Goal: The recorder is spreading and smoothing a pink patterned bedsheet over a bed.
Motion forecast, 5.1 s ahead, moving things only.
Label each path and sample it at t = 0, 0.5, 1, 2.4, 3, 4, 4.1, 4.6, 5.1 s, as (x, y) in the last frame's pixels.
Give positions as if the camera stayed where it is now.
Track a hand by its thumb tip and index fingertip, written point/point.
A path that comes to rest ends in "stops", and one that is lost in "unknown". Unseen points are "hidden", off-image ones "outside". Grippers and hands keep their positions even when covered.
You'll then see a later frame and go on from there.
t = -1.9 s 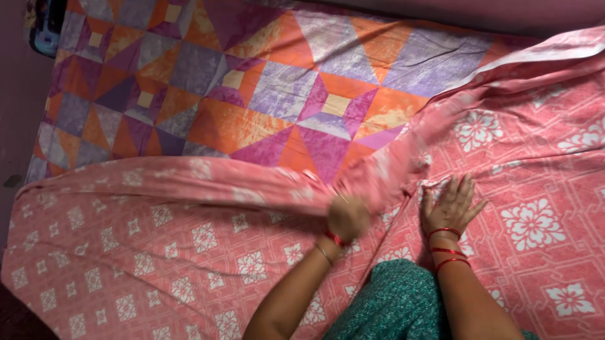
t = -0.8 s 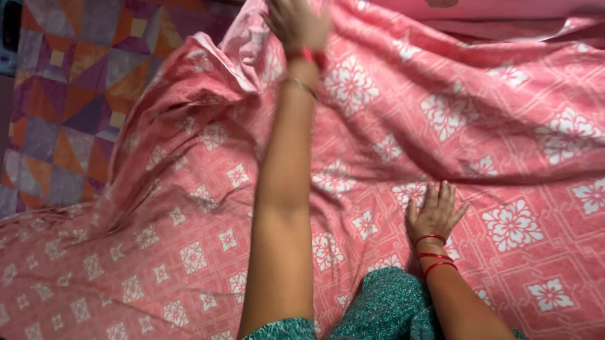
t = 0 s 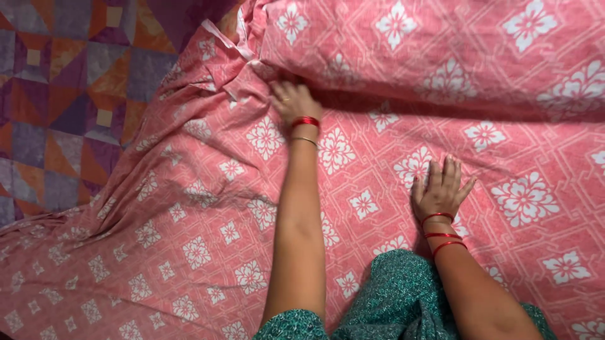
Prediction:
pink patterned bedsheet: (331, 170) (350, 164) (349, 145) (388, 138) (405, 125) (411, 106) (415, 103) (424, 94) (417, 105)
left hand: (318, 98)/(302, 83) (431, 153)/(419, 122) (430, 143)/(413, 114) (436, 137)/(418, 110) (483, 104)/(473, 70) (535, 43)/(513, 14) (538, 42)/(513, 17) (543, 42)/(512, 18) (547, 34)/outside
right hand: (418, 177)/(434, 161) (430, 179)/(436, 156) (452, 73)/(476, 41) (505, 125)/(517, 81) (552, 57)/(593, 11) outside outside outside (580, 63)/(603, 57)

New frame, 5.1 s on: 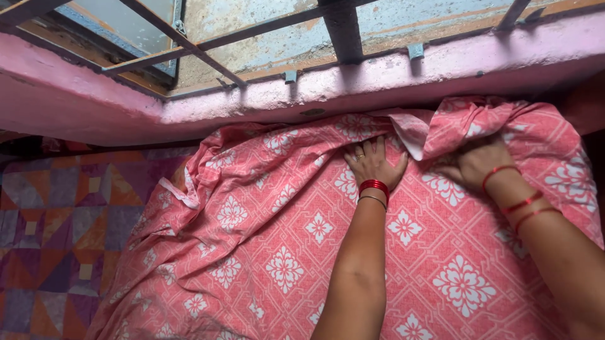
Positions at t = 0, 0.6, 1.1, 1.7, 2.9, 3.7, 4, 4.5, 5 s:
pink patterned bedsheet: (331, 227) (333, 232) (344, 247) (340, 252) (367, 236) (337, 235) (262, 305) stops
left hand: (406, 156)/(379, 133) (399, 147)/(379, 136) (383, 208)/(392, 163) (382, 211)/(391, 176) (403, 147)/(380, 142) (432, 170)/(408, 137) (396, 195)/(388, 171) (301, 239)/(274, 226) (283, 244)/(265, 228)
right hand: (441, 172)/(459, 161) (454, 138)/(464, 142) (442, 156)/(450, 126) (447, 157)/(456, 135) (477, 119)/(489, 118) (458, 143)/(468, 128) (430, 171)/(441, 136) (377, 205)/(379, 191) (244, 203)/(233, 188)

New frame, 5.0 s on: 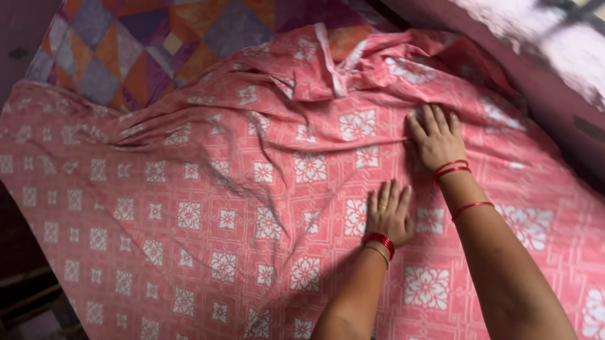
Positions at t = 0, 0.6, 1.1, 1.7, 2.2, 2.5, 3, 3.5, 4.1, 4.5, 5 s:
pink patterned bedsheet: (293, 194) (293, 194) (293, 194) (293, 194) (254, 196) (259, 203) (233, 232) (259, 203) (278, 213) (278, 217) (293, 221)
left hand: (407, 215)/(403, 185) (403, 196)/(400, 175) (397, 195)/(396, 172) (388, 185)/(390, 160) (282, 48)/(249, 9) (286, 60)/(263, 30) (279, 114)/(270, 104) (300, 41)/(281, 27) (363, 164)/(350, 144) (360, 161)/(343, 140) (359, 159)/(344, 140)
right hand: (405, 142)/(408, 115) (393, 110)/(396, 89) (399, 109)/(401, 93) (396, 105)/(397, 84) (399, 103)/(400, 79) (399, 103)/(400, 80) (403, 116)/(415, 100) (394, 111)/(396, 90) (388, 81)/(393, 67) (313, 68)/(324, 42) (340, 46)/(352, 28)

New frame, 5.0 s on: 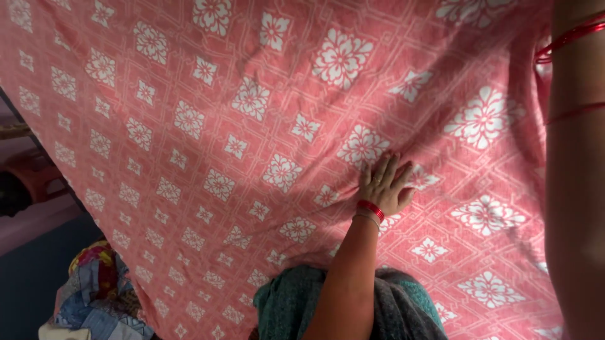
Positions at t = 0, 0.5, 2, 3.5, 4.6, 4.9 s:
pink patterned bedsheet: (293, 151) hidden (276, 136) (293, 132) (299, 125) (295, 119)
left hand: (411, 187)/(410, 161) (408, 186)/(410, 162) (361, 89)/(366, 63) (417, 125)/(403, 89) (535, 224)/(548, 214) (504, 197)/(527, 198)

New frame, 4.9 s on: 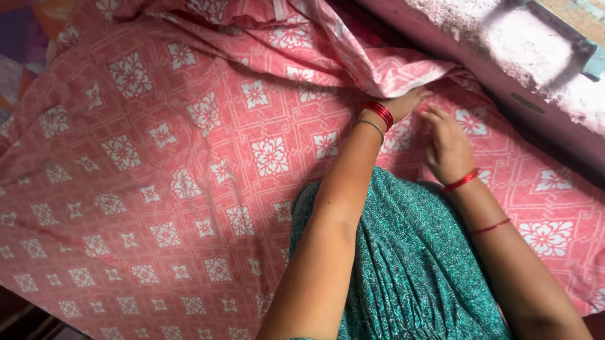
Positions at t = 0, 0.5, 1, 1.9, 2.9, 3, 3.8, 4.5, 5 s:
pink patterned bedsheet: (255, 175) (250, 173) (221, 176) (215, 160) (219, 155) (219, 153) (255, 153) (275, 163) (230, 171)
left hand: (411, 102)/(426, 90) (407, 100)/(425, 90) (405, 135)/(422, 103) (400, 127)/(407, 112) (395, 132)/(395, 102) (394, 132)/(390, 99) (436, 108)/(419, 82) (450, 104)/(441, 91) (397, 147)/(404, 106)
right hand: (427, 135)/(426, 109) (434, 112)/(447, 93) (471, 94)/(463, 79) (478, 109)/(482, 93) (472, 96)/(453, 97) (492, 111)/(478, 111) (539, 153)/(544, 146) (581, 198)/(585, 197) (417, 159)/(419, 125)

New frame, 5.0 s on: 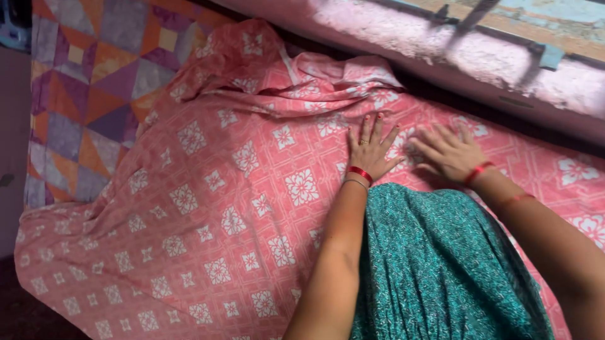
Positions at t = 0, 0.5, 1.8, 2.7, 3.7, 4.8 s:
pink patterned bedsheet: (260, 198) (248, 199) (208, 201) (180, 232) (183, 208) (206, 193)
left hand: (403, 160)/(400, 124) (374, 136)/(356, 105) (297, 149)/(268, 135) (315, 147)/(311, 146) (297, 148)/(272, 135) (296, 152)/(270, 139)
right hand: (422, 168)/(416, 137) (386, 150)/(384, 115) (253, 94)/(253, 78) (253, 143)/(252, 138) (216, 103)/(202, 94) (240, 19)/(246, 19)

